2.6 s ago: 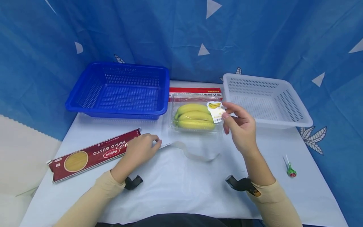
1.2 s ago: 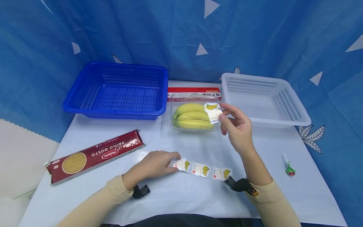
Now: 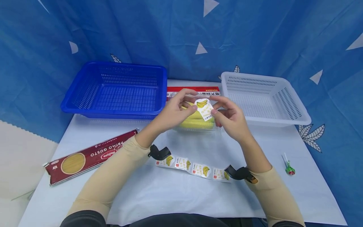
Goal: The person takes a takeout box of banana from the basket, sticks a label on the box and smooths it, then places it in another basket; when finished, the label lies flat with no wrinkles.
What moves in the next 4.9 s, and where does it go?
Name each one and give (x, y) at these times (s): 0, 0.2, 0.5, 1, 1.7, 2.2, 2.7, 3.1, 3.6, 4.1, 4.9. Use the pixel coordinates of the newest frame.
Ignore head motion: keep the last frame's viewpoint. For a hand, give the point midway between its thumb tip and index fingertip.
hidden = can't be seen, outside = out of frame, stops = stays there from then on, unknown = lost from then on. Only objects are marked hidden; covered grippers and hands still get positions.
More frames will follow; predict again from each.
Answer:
banana label sticker: (204, 109) (204, 109) (204, 109) (204, 108) (204, 106) (203, 103) (201, 103) (199, 102) (197, 105) (195, 106) (194, 106)
left hand: (198, 100) (202, 104) (201, 104) (201, 107) (200, 104) (199, 102) (199, 103) (197, 102) (195, 105) stops
right hand: (211, 104) (212, 104) (210, 106) (207, 107) (204, 108) (204, 103) (201, 104) (199, 103) (195, 105) stops

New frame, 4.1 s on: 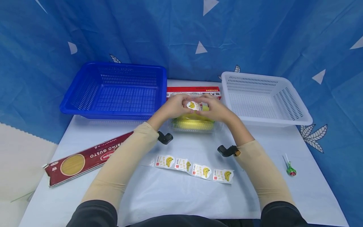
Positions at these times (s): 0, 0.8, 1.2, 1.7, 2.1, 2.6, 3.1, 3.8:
right hand: (193, 107) (195, 105) (197, 106) (198, 106) (199, 106) (200, 105) (200, 106) (205, 108)

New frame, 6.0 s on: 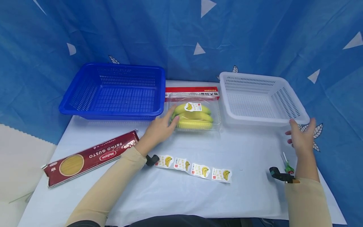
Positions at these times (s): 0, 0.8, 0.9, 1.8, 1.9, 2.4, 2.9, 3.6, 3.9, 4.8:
banana label sticker: (193, 107) (193, 107) (193, 107) (194, 108) (194, 109) (195, 111) (195, 112) (195, 113) stops
left hand: (177, 110) (177, 108) (177, 108) (176, 109) (176, 109) (179, 115) (180, 118) (178, 120) stops

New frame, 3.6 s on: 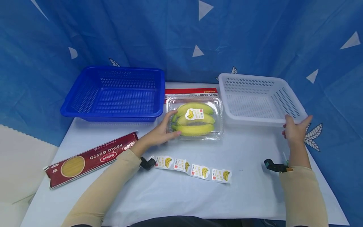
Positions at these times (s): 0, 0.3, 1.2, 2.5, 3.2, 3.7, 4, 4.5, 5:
banana label sticker: (195, 114) (195, 115) (196, 116) (193, 115) (199, 115) (210, 104) (218, 98) (227, 89) (244, 83)
clear takeout box of bananas: (194, 119) (194, 119) (194, 120) (193, 119) (199, 120) (210, 112) (218, 106) (227, 97) (242, 90)
left hand: (178, 121) (179, 122) (179, 124) (176, 122) (179, 121) (191, 110) (200, 103) (211, 92) (231, 83)

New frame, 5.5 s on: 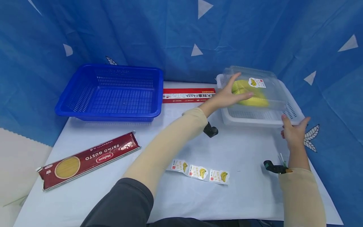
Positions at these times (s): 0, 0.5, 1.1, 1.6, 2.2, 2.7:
banana label sticker: (257, 83) (264, 82) (259, 90) (257, 96) stops
clear takeout box of bananas: (254, 90) (262, 88) (256, 95) (253, 101) (254, 103) (253, 104)
left hand: (249, 80) (260, 79) (256, 85) (254, 91) (255, 94) (250, 98)

